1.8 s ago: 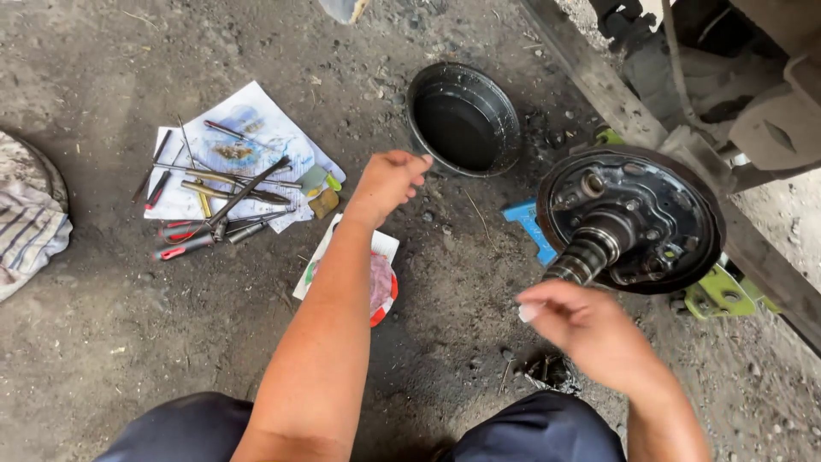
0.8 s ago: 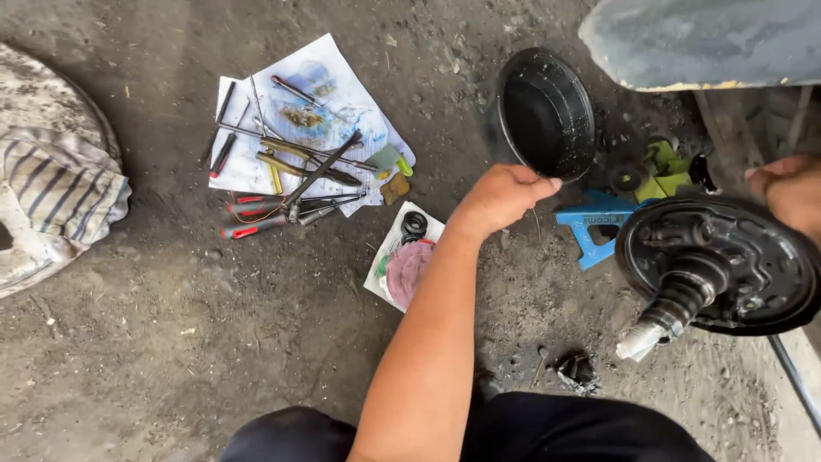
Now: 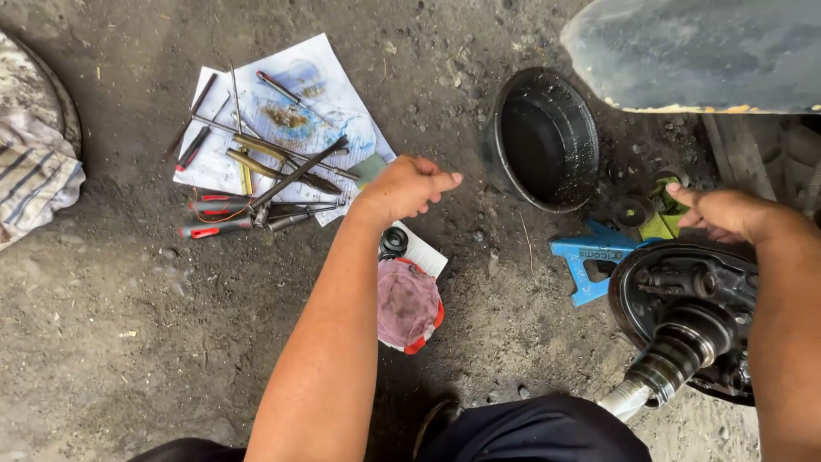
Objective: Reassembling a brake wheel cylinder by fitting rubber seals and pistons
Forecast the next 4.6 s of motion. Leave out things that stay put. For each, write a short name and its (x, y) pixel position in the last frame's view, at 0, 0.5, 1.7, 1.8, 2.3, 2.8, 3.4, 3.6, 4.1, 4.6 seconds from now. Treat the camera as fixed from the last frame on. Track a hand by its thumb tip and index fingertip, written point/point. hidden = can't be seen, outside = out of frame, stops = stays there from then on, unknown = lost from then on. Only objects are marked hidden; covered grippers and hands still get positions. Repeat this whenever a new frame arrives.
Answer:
left hand: (459, 180)/(442, 189) (470, 175)/(451, 193) (465, 169)/(448, 197) (463, 168)/(446, 197) (463, 166)/(447, 198) (478, 163)/(461, 198) (536, 184)/(519, 207) (537, 187)/(523, 218) (663, 299)/(644, 270) (685, 350)/(685, 308)
right hand: (673, 188)/(684, 226) (668, 195)/(691, 232) (672, 196)/(693, 242) (667, 198)/(704, 233) (676, 200)/(716, 230) (551, 351)/(546, 309) (556, 327)/(560, 303) (674, 321)/(587, 276) (721, 345)/(615, 294) (726, 362)/(643, 298)

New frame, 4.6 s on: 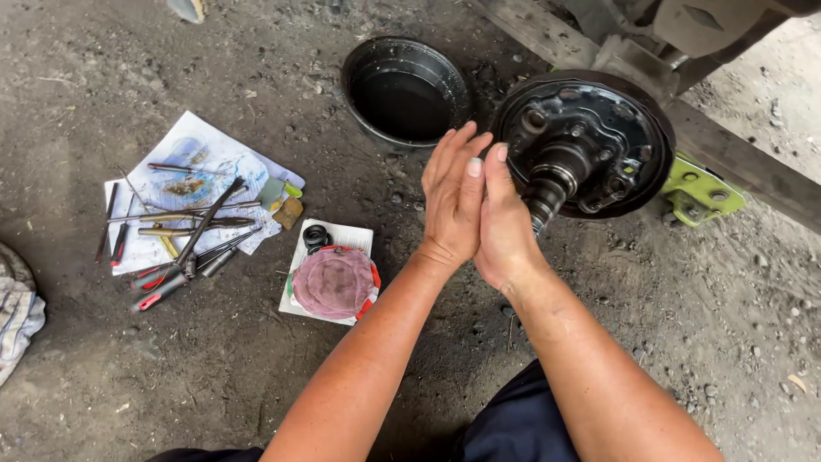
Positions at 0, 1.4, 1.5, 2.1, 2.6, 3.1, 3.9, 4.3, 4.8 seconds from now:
pink and red plastic wrapper: (336, 282) (336, 282) (336, 282) (336, 282) (336, 282) (336, 282) (330, 283) (334, 263) (270, 240)
left hand: (474, 163)/(487, 136) (353, 113)/(392, 108) (349, 113)/(387, 108) (334, 110)/(377, 106) (324, 122)/(342, 137) (364, 299)/(349, 276) (354, 293)/(359, 275) (354, 250)/(353, 253) (274, 216)/(283, 210)
right hand: (503, 151)/(457, 149) (443, 178)/(428, 177) (443, 177)/(435, 163) (429, 179)/(420, 158) (379, 189)/(368, 192) (365, 239)/(386, 221) (362, 252)/(382, 231) (366, 250)/(384, 232) (380, 265)/(380, 264)

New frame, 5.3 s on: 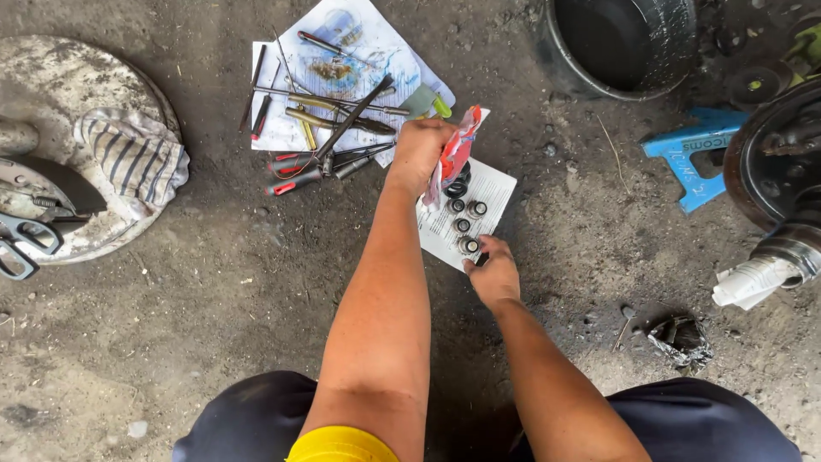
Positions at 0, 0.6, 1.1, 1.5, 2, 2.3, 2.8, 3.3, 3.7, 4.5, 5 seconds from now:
pink and red plastic wrapper: (454, 154) (457, 148) (460, 148) (458, 148) (446, 146) (449, 146) (494, 162) (525, 172) (517, 168) stops
metal piston with toothed adjuster: (470, 245) (471, 251) (470, 248) (471, 250) (485, 238) (526, 187) (646, 228) (678, 253) (719, 272) (738, 228) (777, 244)
left hand: (451, 133)/(459, 135) (453, 138)/(463, 138) (454, 138)/(465, 136) (457, 135)/(467, 133) (452, 129)/(459, 130) (457, 121)/(461, 128) (466, 126)/(474, 128) (475, 126)/(484, 130) stops
right hand: (466, 265)/(481, 239) (460, 258)/(475, 240) (460, 258)/(473, 242) (459, 256)/(474, 243) (469, 241)/(485, 227) (505, 198)/(514, 173) (602, 242)/(615, 190) (612, 258)/(643, 206) (628, 250)/(709, 221) (743, 220)/(682, 180) (809, 241)/(707, 199)

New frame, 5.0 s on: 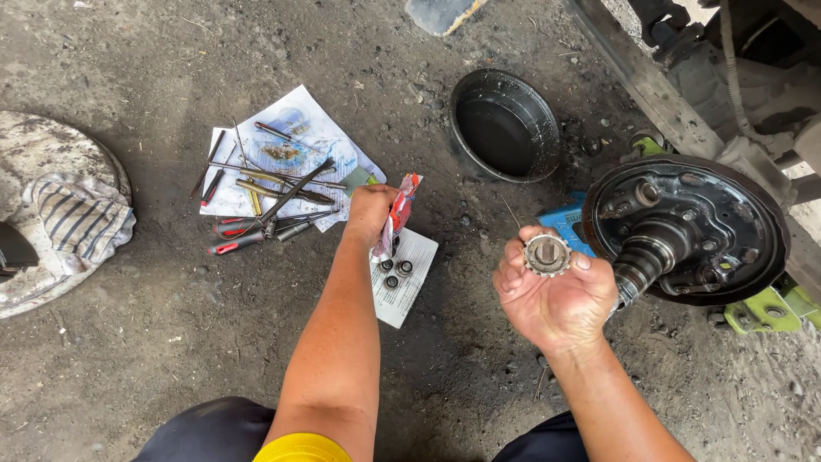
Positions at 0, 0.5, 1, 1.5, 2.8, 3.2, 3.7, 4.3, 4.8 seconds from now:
pink and red plastic wrapper: (399, 213) (371, 191) (357, 188) (355, 187) (361, 193) (370, 193) (383, 197) (390, 198) (393, 205)
metal piston with toothed adjuster: (546, 254) (432, 289) (386, 303) stops
metal piston with toothed adjuster: (404, 268) (404, 268) (404, 268) (404, 268) (404, 269) (435, 220) (451, 192) (468, 191) (478, 179)
left hand: (396, 197)/(405, 199) (371, 173)/(381, 172) (367, 179)/(378, 180) (371, 186)/(383, 184) (373, 194)/(382, 192) (376, 190)/(386, 191) (385, 185)/(395, 185) (388, 180)/(399, 181) (393, 202)/(392, 205)
right hand: (584, 260)/(529, 237) (412, 281)/(415, 277) (382, 311)/(401, 304) (382, 307)/(401, 296) (400, 282)/(405, 272) (449, 227)/(442, 219) (450, 207)/(454, 186) (462, 211)/(474, 178) (477, 201)/(477, 167)

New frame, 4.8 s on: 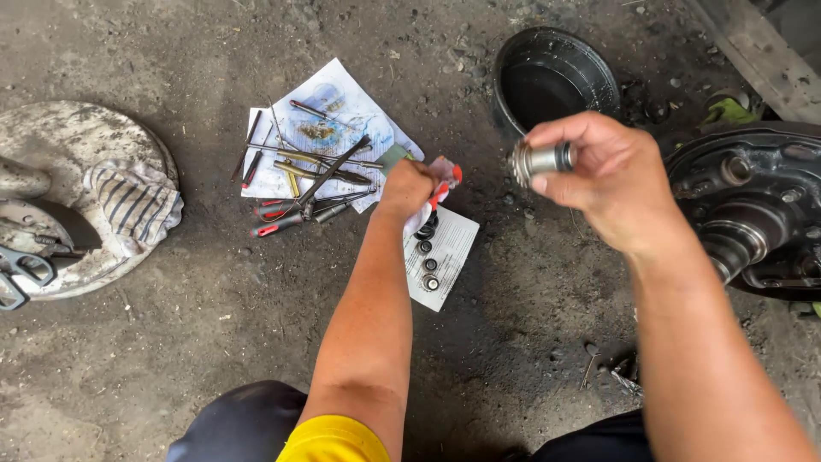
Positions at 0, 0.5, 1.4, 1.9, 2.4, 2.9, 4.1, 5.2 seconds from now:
pink and red plastic wrapper: (437, 186) (455, 210) (427, 221) stops
metal piston with toothed adjuster: (543, 160) (563, 254) (554, 252) (615, 208) (614, 205) (626, 198) (649, 188) (660, 184)
left hand: (435, 178)/(434, 182) (461, 203)/(457, 207) (498, 205)/(487, 205) (585, 194)/(601, 188) (599, 200)/(613, 177) (607, 198)/(618, 170) (651, 166)/(627, 169) (658, 172)/(640, 162)
right hand: (537, 184)/(538, 144) (560, 272)/(555, 236) (550, 271)/(548, 236) (596, 221)/(620, 190) (603, 230)/(647, 180) (620, 222)/(654, 196) (652, 222)/(662, 207) (647, 246)/(648, 216)

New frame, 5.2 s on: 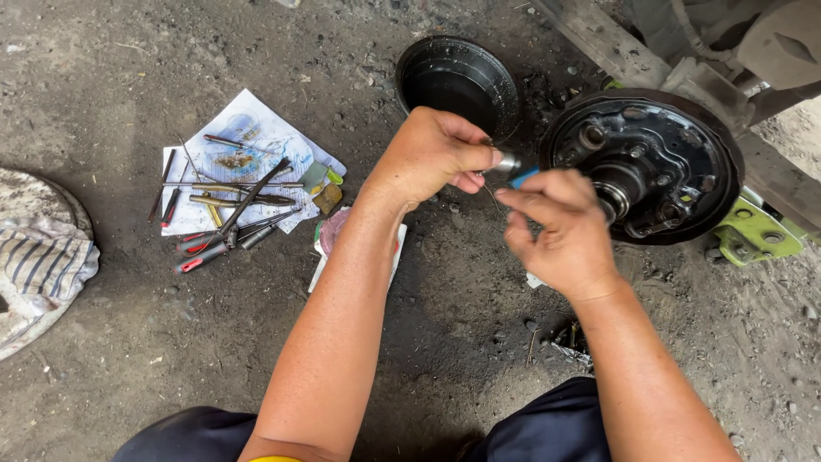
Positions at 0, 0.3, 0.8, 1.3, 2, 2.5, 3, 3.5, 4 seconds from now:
metal piston with toothed adjuster: (505, 163) (494, 157) (497, 161) (503, 142) (508, 170) (491, 162) (482, 154) (473, 153) (487, 158)
left hand: (496, 153)/(489, 147) (488, 148)/(479, 145) (491, 147)/(481, 149) (484, 129)/(491, 134) (491, 188)/(509, 150) (485, 172)/(488, 141) (478, 164)/(478, 136) (467, 162)/(467, 135) (483, 161)/(482, 141)
right hand: (509, 220)/(498, 192) (496, 212)/(503, 207) (521, 198)/(520, 143) (515, 199)/(513, 159) (526, 205)/(527, 164) (568, 200)/(560, 183) (620, 106)/(600, 141) (631, 96)/(602, 143) (548, 212)/(557, 162)

